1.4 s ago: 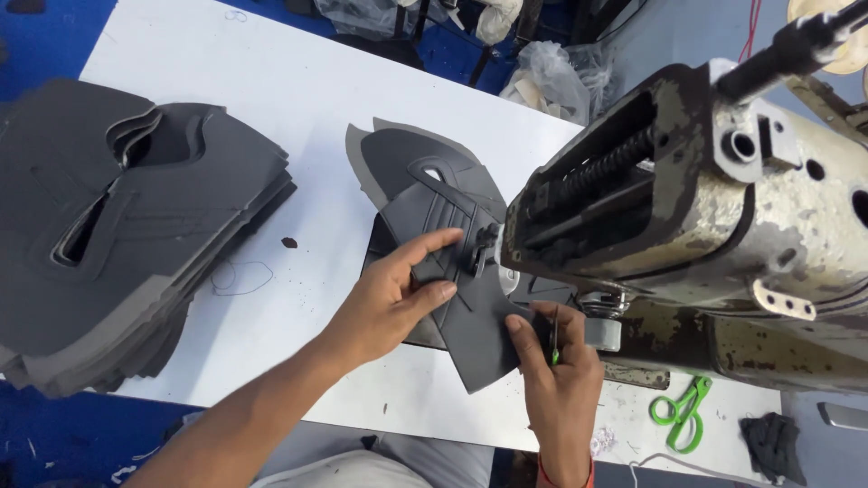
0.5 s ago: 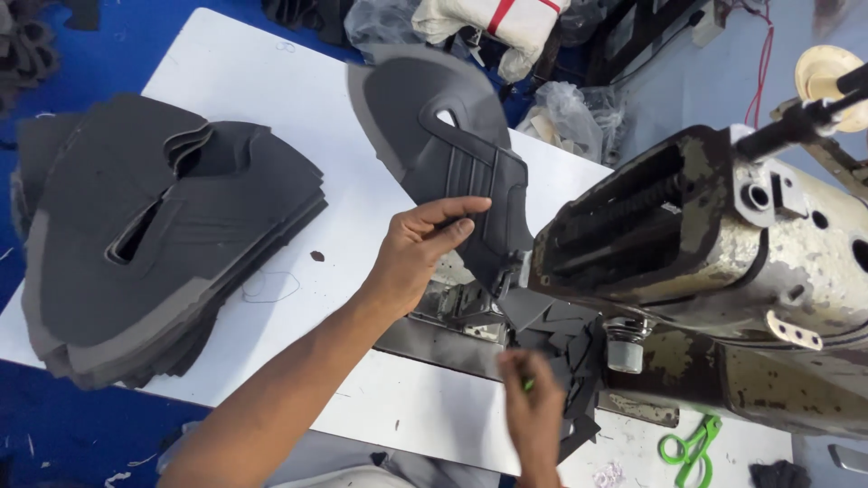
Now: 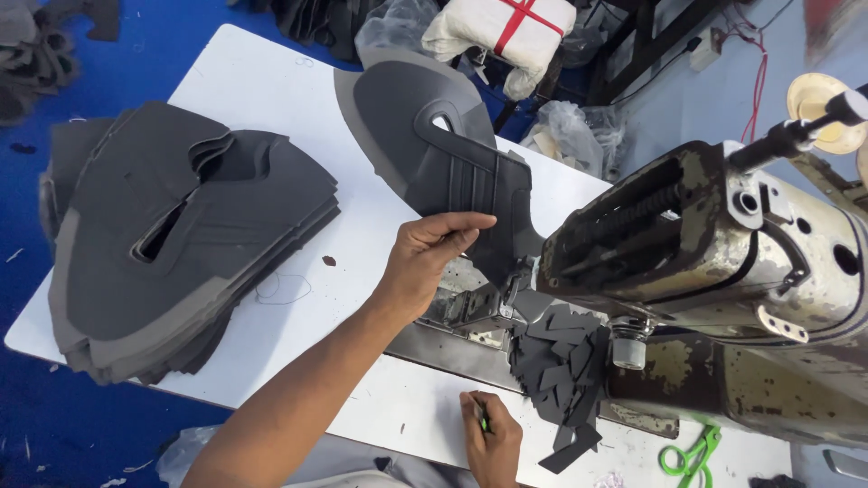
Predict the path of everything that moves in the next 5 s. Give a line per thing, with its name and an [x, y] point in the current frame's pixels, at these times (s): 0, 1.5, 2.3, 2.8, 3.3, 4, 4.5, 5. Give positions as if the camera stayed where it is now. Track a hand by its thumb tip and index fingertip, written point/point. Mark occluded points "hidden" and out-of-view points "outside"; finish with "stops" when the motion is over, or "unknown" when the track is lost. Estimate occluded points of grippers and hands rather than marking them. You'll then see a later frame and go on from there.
dark grey shoe upper: [441, 160] [453, 217] stops
dark grey shoe upper: [179, 224] [185, 239] [425, 396] [440, 436] [439, 437] [437, 436] [441, 440] [438, 445]
green-handled thread snips: [480, 413] hidden [584, 477] outside outside [533, 486] [565, 468] [529, 446]
small black fabric patch: hidden hidden [560, 452] [498, 468] [492, 467] [500, 451] [505, 439] [477, 421]
left hand: [474, 237]/[484, 220] [234, 246]/[206, 196] [406, 404]/[408, 362] [444, 425]/[451, 402] [438, 427]/[459, 399] [435, 411]/[443, 405] [444, 426]/[424, 433] [446, 406]/[439, 437]
right hand: [466, 397]/[471, 401] [576, 395]/[576, 392] [553, 449]/[563, 438] outside/[489, 438] outside/[489, 470] outside [526, 450]/[541, 420] [486, 432]/[512, 403]

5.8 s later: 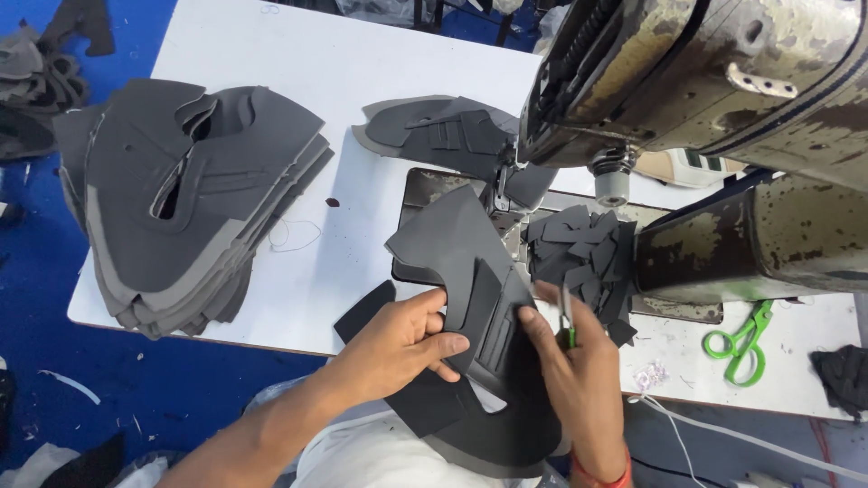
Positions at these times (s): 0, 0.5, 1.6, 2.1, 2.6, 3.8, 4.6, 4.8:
dark grey shoe upper: [464, 342] [466, 338] [459, 289] [460, 262] [464, 236] [479, 212] [486, 217] [483, 225]
green-handled thread snips: [567, 319] [565, 321] [541, 256] [536, 231] [546, 213] hidden hidden hidden
small black fabric patch: [510, 319] [510, 316] [503, 273] [501, 244] hidden hidden hidden hidden
left hand: [468, 338]/[450, 334] [467, 330]/[453, 329] [465, 294]/[444, 291] [461, 262]/[442, 264] [465, 227]/[452, 228] [475, 176]/[464, 177] [472, 151]/[456, 170] [489, 81]/[459, 106]
right hand: [530, 310]/[542, 288] [520, 314]/[536, 294] [486, 256]/[544, 247] [481, 227]/[536, 217] [487, 205]/[538, 201] [563, 196]/[542, 178] [559, 171]/[574, 136] [566, 172]/[585, 137]

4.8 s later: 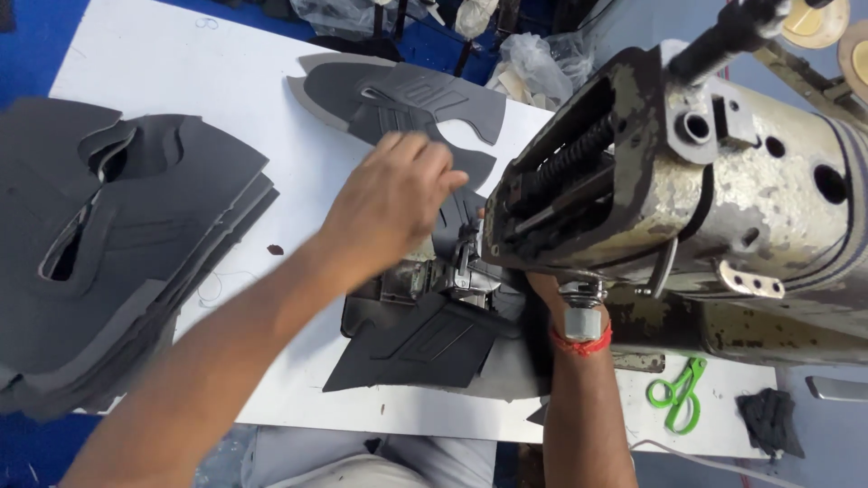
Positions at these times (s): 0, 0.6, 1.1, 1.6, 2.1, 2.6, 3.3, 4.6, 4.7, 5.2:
dark grey shoe upper: [396, 99] [396, 99] [396, 99] [396, 99] [333, 185] [194, 163] [323, 114] [378, 99] stops
dark grey shoe upper: [454, 298] [466, 310] [428, 253] [430, 245] [430, 242] [430, 242] [430, 233] [413, 250] [418, 242] [424, 280]
green-handled thread snips: hidden [569, 299] [516, 315] [526, 339] [518, 359] [511, 369] [380, 335] [499, 352] [499, 351] [524, 326]
left hand: [468, 167]/[434, 182] [457, 201]/[436, 223] [382, 305]/[383, 303] [366, 285]/[368, 309] [329, 186]/[397, 182] [317, 185]/[259, 145] [341, 123]/[261, 45] [412, 286]/[413, 284] [411, 277]/[411, 281] [454, 274]/[454, 218]
right hand: [539, 236]/[560, 205] [541, 290]/[534, 288] [462, 298]/[473, 291] [481, 320]/[488, 325] [490, 350]/[483, 351] [470, 343]/[498, 332] [340, 326]/[378, 319] [466, 336]/[486, 329] [464, 333]/[486, 329] [496, 324]/[520, 310]

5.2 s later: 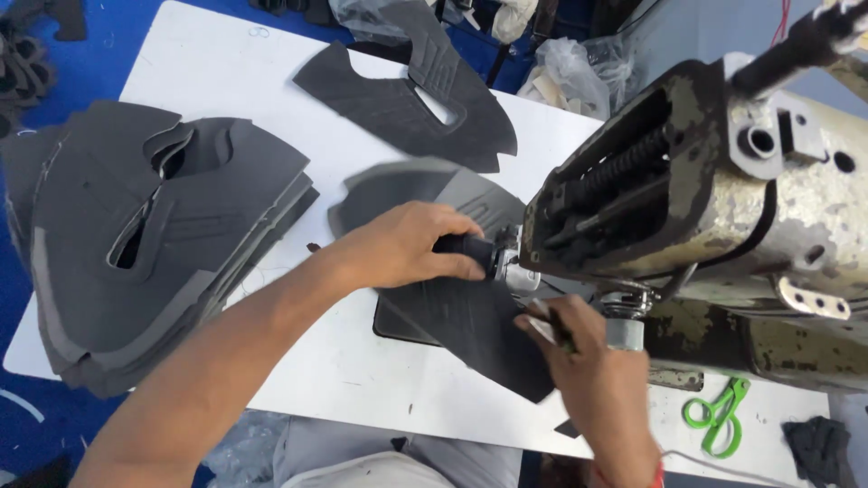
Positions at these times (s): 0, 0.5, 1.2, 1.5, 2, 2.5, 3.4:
dark grey shoe upper: [448, 278] [441, 303] [443, 304] [438, 282] [450, 252] [450, 241] [466, 212]
green-handled thread snips: [549, 327] hidden hidden hidden [540, 306] [541, 335] [587, 307]
left hand: [480, 272]/[480, 217] [481, 290]/[463, 280] [484, 294]/[479, 277] [482, 278]/[484, 259] [481, 241]/[507, 236] [457, 302]/[456, 238] [470, 251]/[471, 191]
right hand: [520, 323]/[545, 310] [521, 295]/[531, 275] [523, 292]/[530, 280] [522, 291]/[533, 276] [496, 289]/[532, 320] [499, 317]/[531, 334] [549, 284]/[565, 286]

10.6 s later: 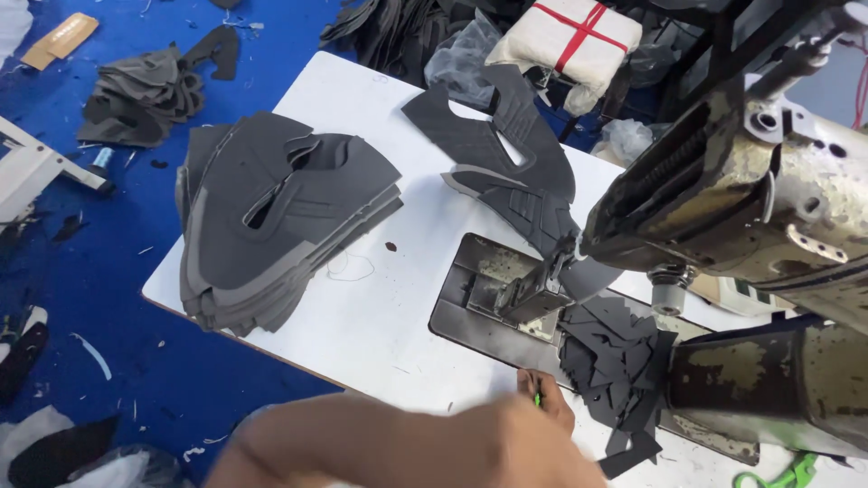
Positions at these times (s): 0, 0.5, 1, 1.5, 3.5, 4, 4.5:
green-handled thread snips: [537, 393] [539, 394] [555, 396] [547, 394] hidden hidden [658, 355]
left hand: [570, 451]/[591, 428] [484, 406]/[476, 404] [506, 425]/[494, 423] [477, 431]/[470, 431] [636, 469]/[612, 462] [487, 404]/[474, 405] [493, 401]/[482, 397]
right hand: [527, 381]/[531, 381] [531, 380]/[526, 375] [545, 377]/[530, 379] [535, 377]/[524, 378] [541, 388]/[530, 386] [600, 298]/[612, 291] [615, 339]/[620, 348]

